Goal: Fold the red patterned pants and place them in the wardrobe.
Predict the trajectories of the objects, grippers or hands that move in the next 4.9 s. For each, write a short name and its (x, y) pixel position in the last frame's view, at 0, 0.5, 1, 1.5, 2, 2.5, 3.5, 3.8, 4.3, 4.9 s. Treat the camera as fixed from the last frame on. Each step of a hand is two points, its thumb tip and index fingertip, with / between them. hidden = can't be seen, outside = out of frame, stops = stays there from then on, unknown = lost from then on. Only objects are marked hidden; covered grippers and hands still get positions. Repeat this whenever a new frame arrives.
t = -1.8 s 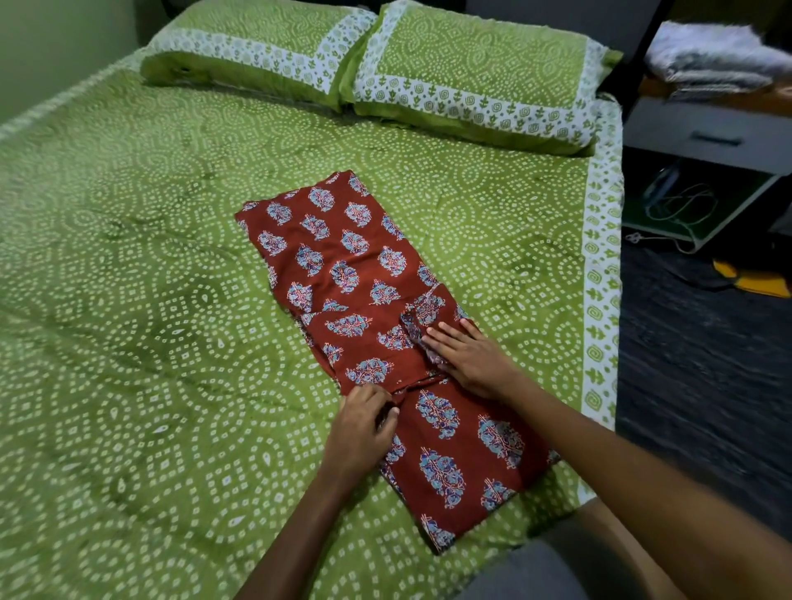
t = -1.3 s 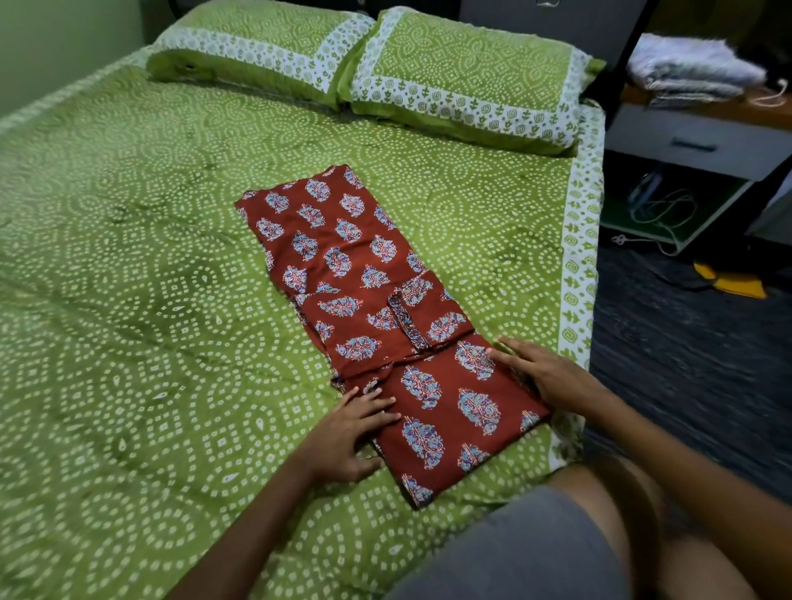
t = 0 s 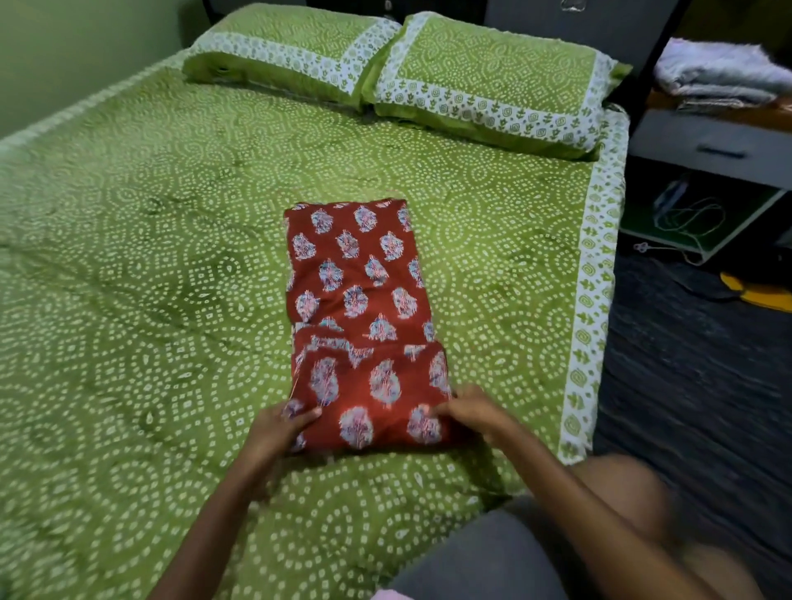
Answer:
red patterned pants: (361, 324) (348, 361) (348, 361) (342, 317) (350, 302) (341, 345) (341, 382) (341, 382) (341, 382) (352, 360)
left hand: (321, 414)/(318, 406) (352, 433)/(357, 412) (284, 403)/(308, 383) (294, 363)/(306, 360) (298, 336)/(300, 347) (288, 387)/(277, 404) (337, 399)/(334, 366) (323, 397)/(320, 366) (265, 414)/(285, 374) (280, 357)/(292, 374)
right hand: (425, 415)/(427, 402) (346, 457)/(361, 403) (446, 450)/(425, 392) (403, 347)/(414, 366) (414, 342)/(417, 331) (427, 377)/(427, 387) (350, 395)/(368, 362) (374, 416)/(386, 376) (410, 441)/(397, 385) (407, 359)/(406, 357)

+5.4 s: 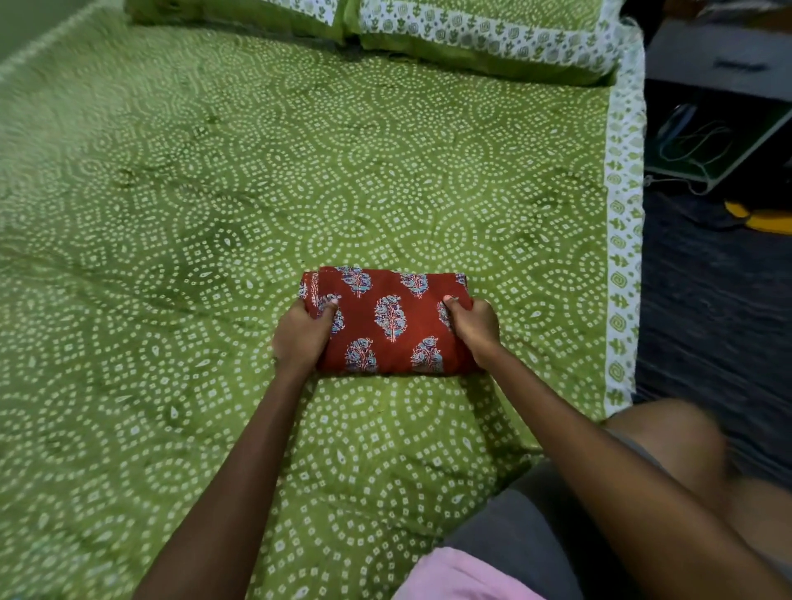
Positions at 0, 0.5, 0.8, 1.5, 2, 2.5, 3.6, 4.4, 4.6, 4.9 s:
red patterned pants: (389, 322) (396, 320) (391, 325) (391, 325) (404, 319) (502, 299) hidden hidden hidden hidden
left hand: (330, 293)/(314, 304) (329, 267)/(311, 247) (390, 304)/(385, 278) (356, 307)/(303, 298) (369, 295)/(362, 302) (461, 267)/(453, 265) unknown
right hand: (449, 291)/(451, 304) (464, 279)/(474, 268) (391, 309)/(396, 281) (436, 316)/(481, 301) (443, 303)/(454, 307) (566, 290)/(562, 284) unknown

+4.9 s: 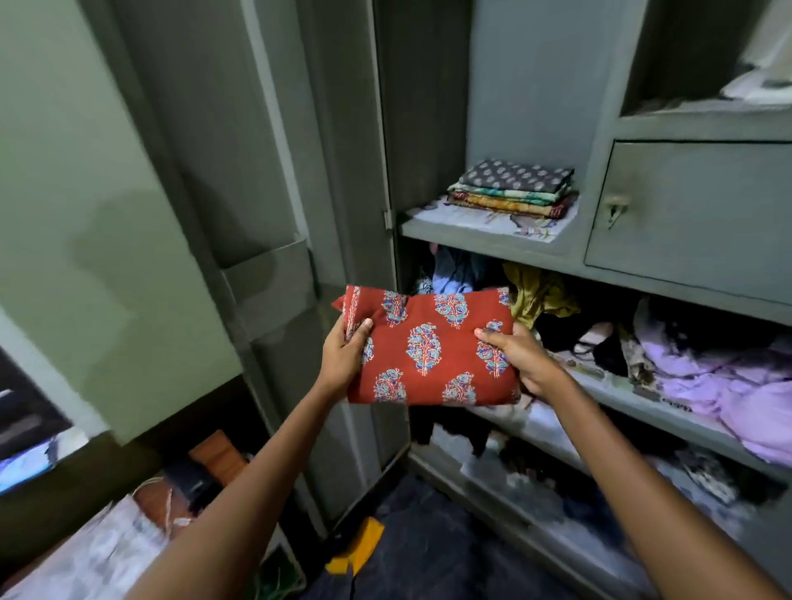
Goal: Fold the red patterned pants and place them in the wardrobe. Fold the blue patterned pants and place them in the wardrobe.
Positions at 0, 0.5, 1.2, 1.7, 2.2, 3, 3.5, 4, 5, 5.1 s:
red patterned pants: (428, 348) (459, 215) (522, 142) (520, 163) (514, 172) (514, 172) (514, 172) (514, 172) hidden hidden
left hand: (370, 316)/(371, 306) (420, 194)/(422, 190) (498, 127)/(498, 129) (498, 151)/(495, 155) (515, 131)/(516, 127) (505, 174)/(498, 158) (495, 188)/(497, 175) (502, 250)/(503, 246) unknown
right hand: (474, 328)/(475, 318) (495, 208)/(498, 202) (554, 138)/(556, 137) (551, 160)/(554, 155) (538, 138)/(550, 134) (519, 176)/(548, 165) (512, 186)/(524, 186) (525, 255)/(530, 260) unknown

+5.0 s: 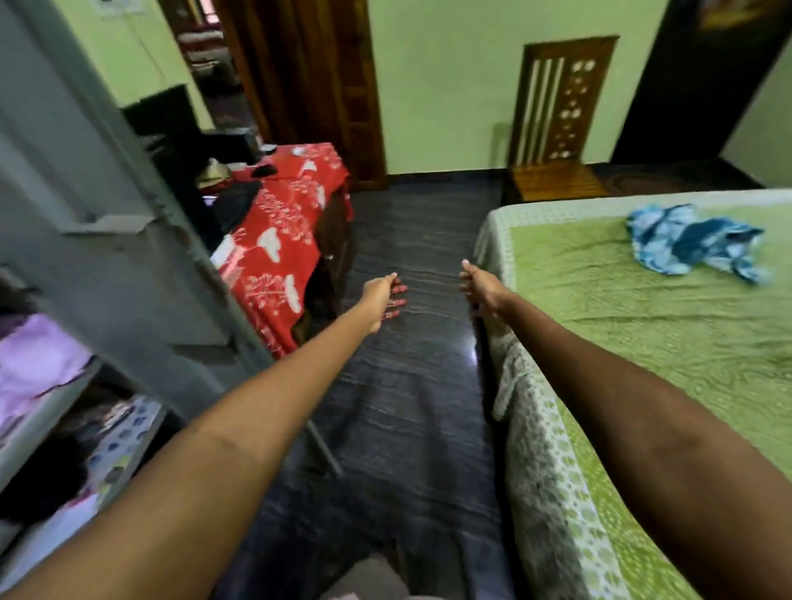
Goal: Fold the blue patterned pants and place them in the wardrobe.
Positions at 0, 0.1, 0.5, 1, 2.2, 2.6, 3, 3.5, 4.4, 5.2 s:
blue floral patterned pants: (691, 241) (691, 241) (691, 241) (691, 241) (691, 241) (691, 241) (645, 249) (635, 248) (619, 266) (619, 195)
left hand: (398, 273)/(406, 279) (405, 264)/(412, 270) (462, 217)/(466, 225) (526, 181)/(526, 193) (615, 202)/(614, 210) (639, 208)/(637, 217) (612, 222)/(601, 224) (559, 232)/(561, 225) (637, 238)/(632, 246) (666, 114)/(658, 130)
right hand: (464, 258)/(457, 279) (476, 254)/(467, 273) (511, 224)/(515, 238) (565, 192)/(566, 207) (641, 210)/(636, 218) (653, 224)/(676, 232) (573, 237)/(569, 243) (640, 216)/(646, 226) (648, 238)/(640, 244) (737, 125)/(727, 124)

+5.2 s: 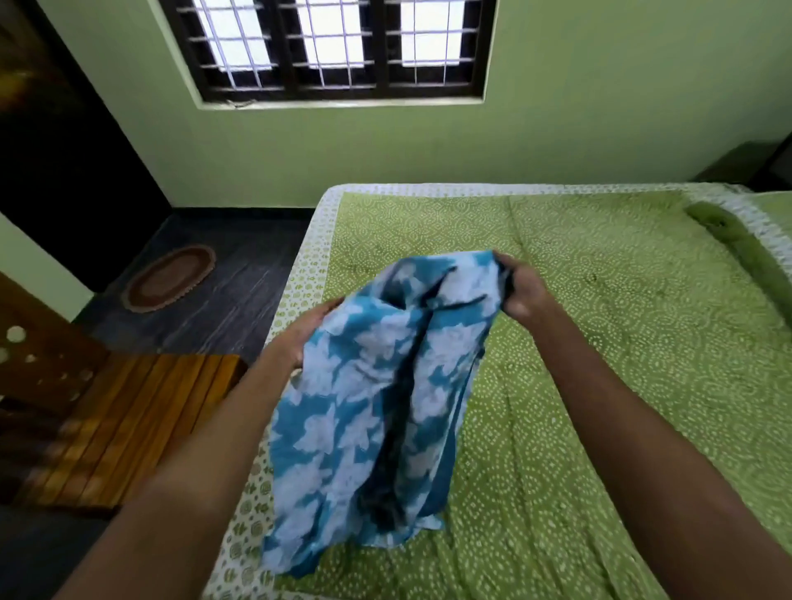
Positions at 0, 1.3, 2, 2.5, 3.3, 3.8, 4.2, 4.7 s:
blue floral patterned pants: (377, 402) (407, 348) (415, 337) (422, 327) (437, 299) (430, 299) (425, 328) (443, 331)
left hand: (352, 303)/(368, 326) (312, 244)/(308, 234) (297, 208)/(301, 194) (301, 207)/(296, 181) (296, 172)/(291, 148) (279, 146)/(276, 149) (401, 167)/(402, 174) (443, 158)/(451, 164)
right hand: (475, 263)/(464, 269) (540, 228)/(535, 228) (578, 215)/(568, 201) (605, 206)/(591, 189) (636, 181)/(623, 151) (602, 192)/(596, 192) (513, 186)/(500, 182) (449, 162)/(433, 150)

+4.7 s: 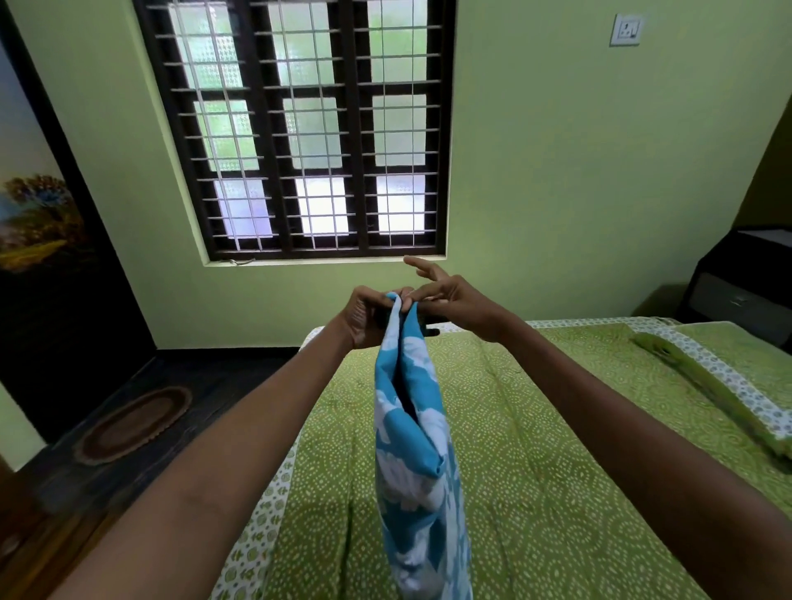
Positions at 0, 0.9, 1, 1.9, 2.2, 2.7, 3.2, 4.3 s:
blue floral patterned pants: (418, 458) (404, 394) (403, 402) (477, 469) (560, 463) (695, 487) (763, 370) outside
left hand: (402, 309)/(409, 313) (365, 295)/(366, 287) (362, 300)/(362, 293) (428, 322)/(430, 315) (495, 326)/(496, 322) (632, 323)/(632, 319) (724, 270)/(720, 267) outside
right hand: (409, 311)/(395, 304) (493, 339)/(510, 337) (488, 354)/(499, 345) (575, 341)/(584, 338) (657, 352)/(698, 366) outside outside outside

